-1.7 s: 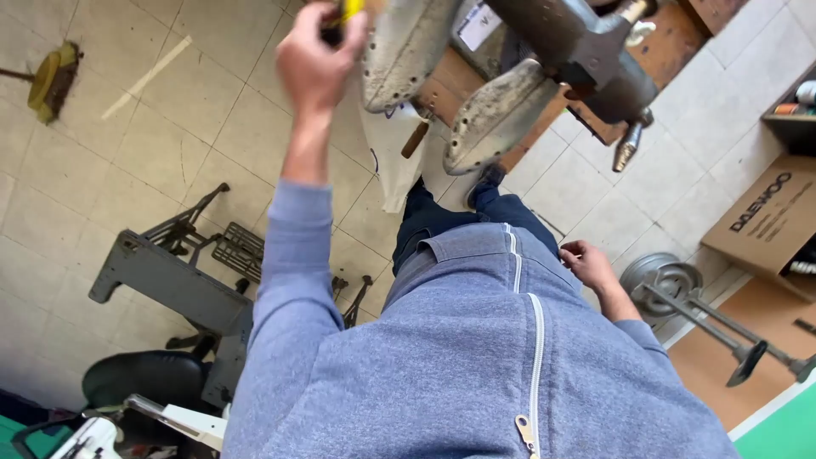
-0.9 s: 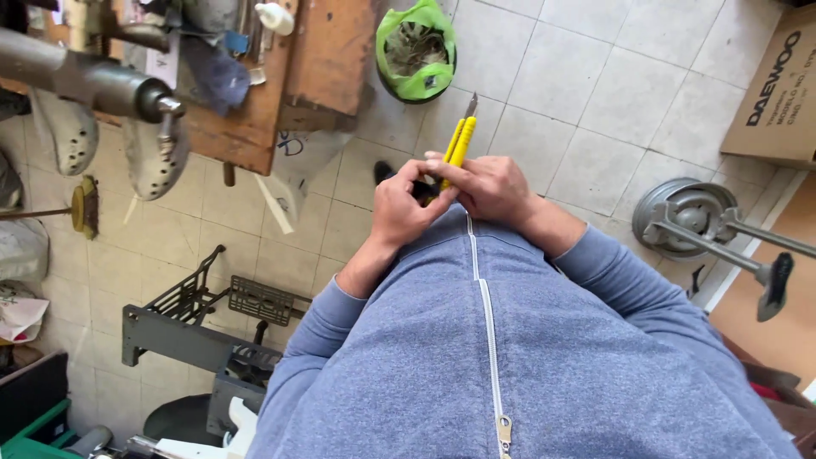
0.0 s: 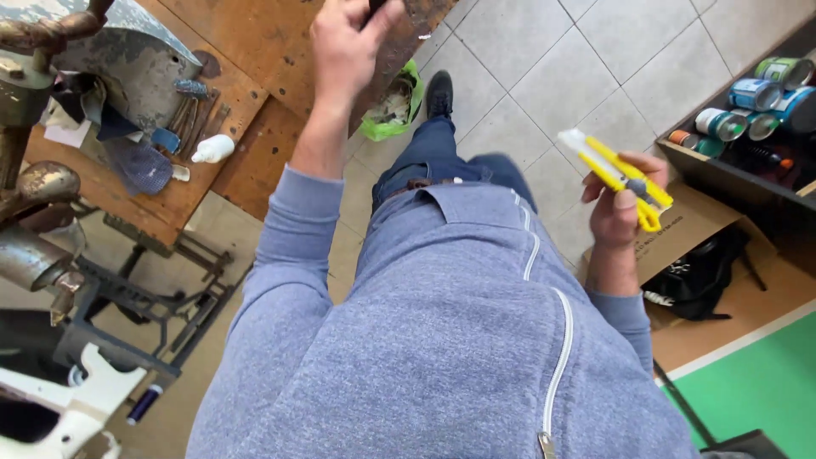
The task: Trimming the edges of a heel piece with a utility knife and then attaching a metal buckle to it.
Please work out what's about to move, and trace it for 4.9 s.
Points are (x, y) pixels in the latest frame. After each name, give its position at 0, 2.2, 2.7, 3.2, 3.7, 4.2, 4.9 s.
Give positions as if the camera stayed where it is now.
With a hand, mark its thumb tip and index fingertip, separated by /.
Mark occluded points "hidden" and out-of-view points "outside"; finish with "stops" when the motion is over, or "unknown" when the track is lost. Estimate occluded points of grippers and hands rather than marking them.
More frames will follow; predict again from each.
yellow utility knives: (618, 172) outside outside outside outside outside outside
black leather heel piece: (375, 6) outside outside outside stops
left hand: (399, 9)/(390, 15) outside outside outside outside outside outside
right hand: (623, 194)/(623, 160) outside outside (396, 0)/outside (397, 8)/outside (402, 2)/outside outside

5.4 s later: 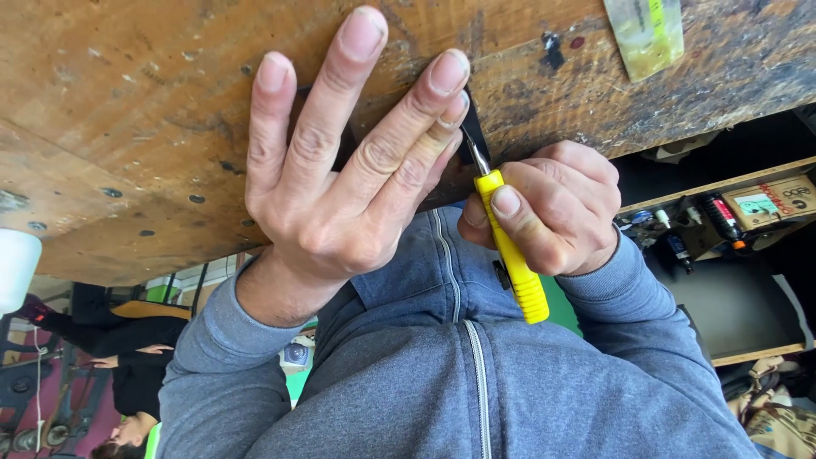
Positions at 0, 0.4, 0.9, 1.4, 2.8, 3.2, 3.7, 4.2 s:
yellow utility knives: (510, 242) (528, 242) (520, 245) (516, 243) (523, 238) (513, 237) (523, 235) (527, 242)
right hand: (475, 203)/(500, 202) (483, 206)/(519, 188) (481, 213)/(515, 199) (476, 207)/(507, 202) (482, 213)/(517, 194) (472, 212)/(506, 202) (484, 200)/(513, 192) (487, 223)/(522, 206)

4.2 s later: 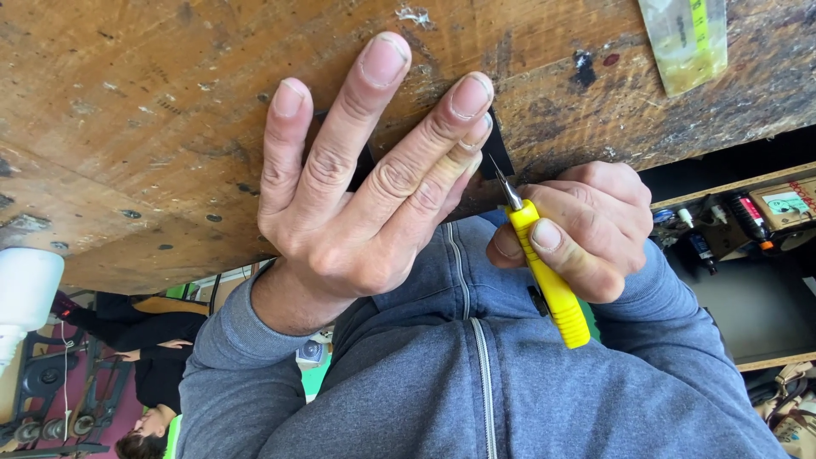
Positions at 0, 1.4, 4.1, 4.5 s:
yellow utility knives: (546, 268) (532, 264) (716, 269) (669, 238)
black leather heel piece: (495, 149) (496, 158) hidden (501, 194)
left hand: (469, 129)/(497, 99) (480, 149)/(498, 106) (484, 227)/(494, 207) (480, 206)/(490, 190)
right hand: (503, 245)/(540, 231) (488, 219)/(522, 220) (626, 248)/(662, 207) (591, 193)/(606, 169)

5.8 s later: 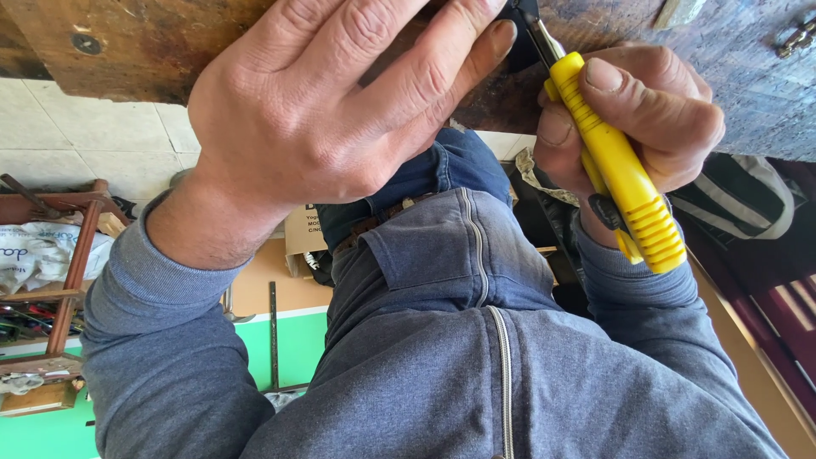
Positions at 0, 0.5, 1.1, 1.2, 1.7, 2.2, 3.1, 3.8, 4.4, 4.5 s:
yellow utility knives: (615, 158) (604, 160) (583, 158) (580, 158) (595, 153) (600, 151) (613, 156) (609, 151) (583, 153) (579, 158)
black leather heel piece: (522, 36) (518, 15) outside outside (514, 1) (516, 2) (514, 5) (508, 7) stops
left hand: (506, 36)/(491, 3) (501, 32)/outside (499, 25)/outside (499, 20)/outside (502, 16)/outside (504, 11)/outside (506, 20)/outside (512, 4)/outside outside (506, 1)/outside
right hand: (552, 106)/(610, 75) (547, 114)/(599, 87) (530, 114)/(580, 94) (527, 111)/(578, 96) (540, 106)/(592, 76) (542, 107)/(594, 72) (553, 110)/(617, 75) (545, 102)/(614, 59) (531, 103)/(582, 90) (528, 106)/(581, 95)

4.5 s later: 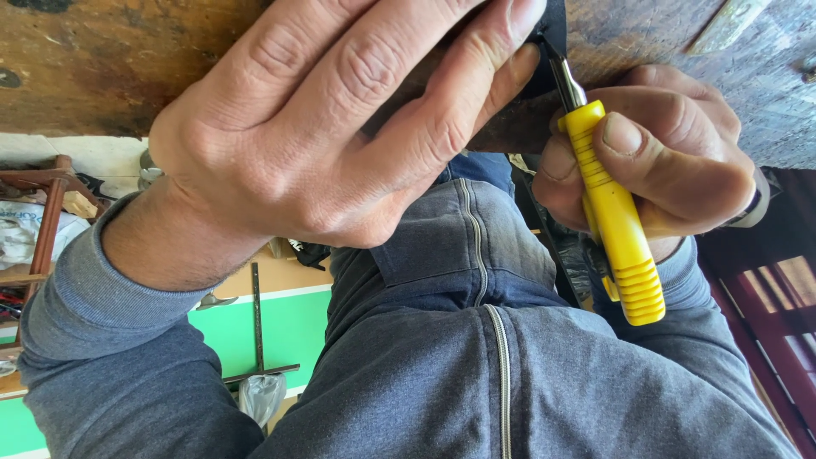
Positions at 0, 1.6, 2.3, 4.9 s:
yellow utility knives: (611, 208) (695, 290) (684, 322) (633, 253)
black leather heel piece: (549, 43) hidden (629, 363) hidden
right hand: (556, 142)/(621, 142) (668, 265)/(672, 256) (609, 346)/(614, 331) (596, 186)/(649, 131)

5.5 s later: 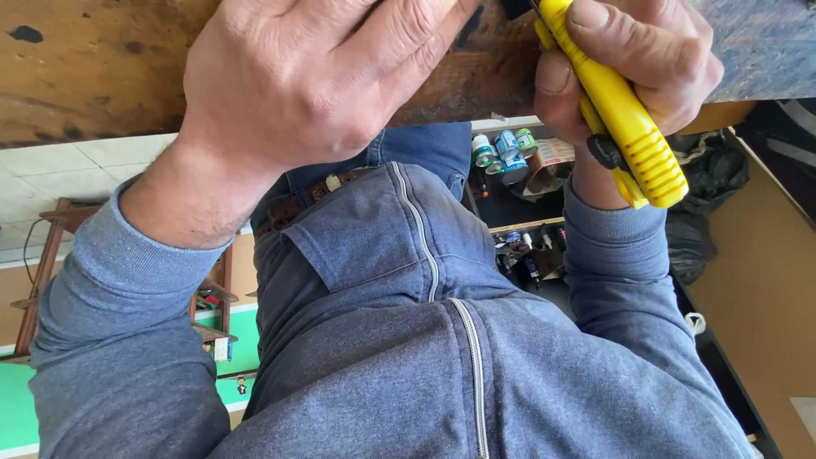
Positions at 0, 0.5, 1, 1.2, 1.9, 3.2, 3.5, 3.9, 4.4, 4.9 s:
yellow utility knives: (612, 102) (576, 118) (597, 94) (597, 89) (577, 99) (583, 81) (602, 69) (608, 76) (584, 81) (621, 68)
black leather heel piece: (515, 8) outside outside outside outside outside outside outside stops
left hand: (446, 15)/outside (453, 8)/outside outside outside outside outside outside outside outside (426, 5)/outside
right hand: (561, 59)/(594, 16) (532, 81)/(563, 54) (550, 64)/(588, 23) (548, 63)/(590, 21) (535, 64)/(565, 30) (542, 44)/(578, 19) (559, 34)/(602, 6) (560, 39)/(608, 12) (548, 43)/(590, 22) (571, 23)/outside

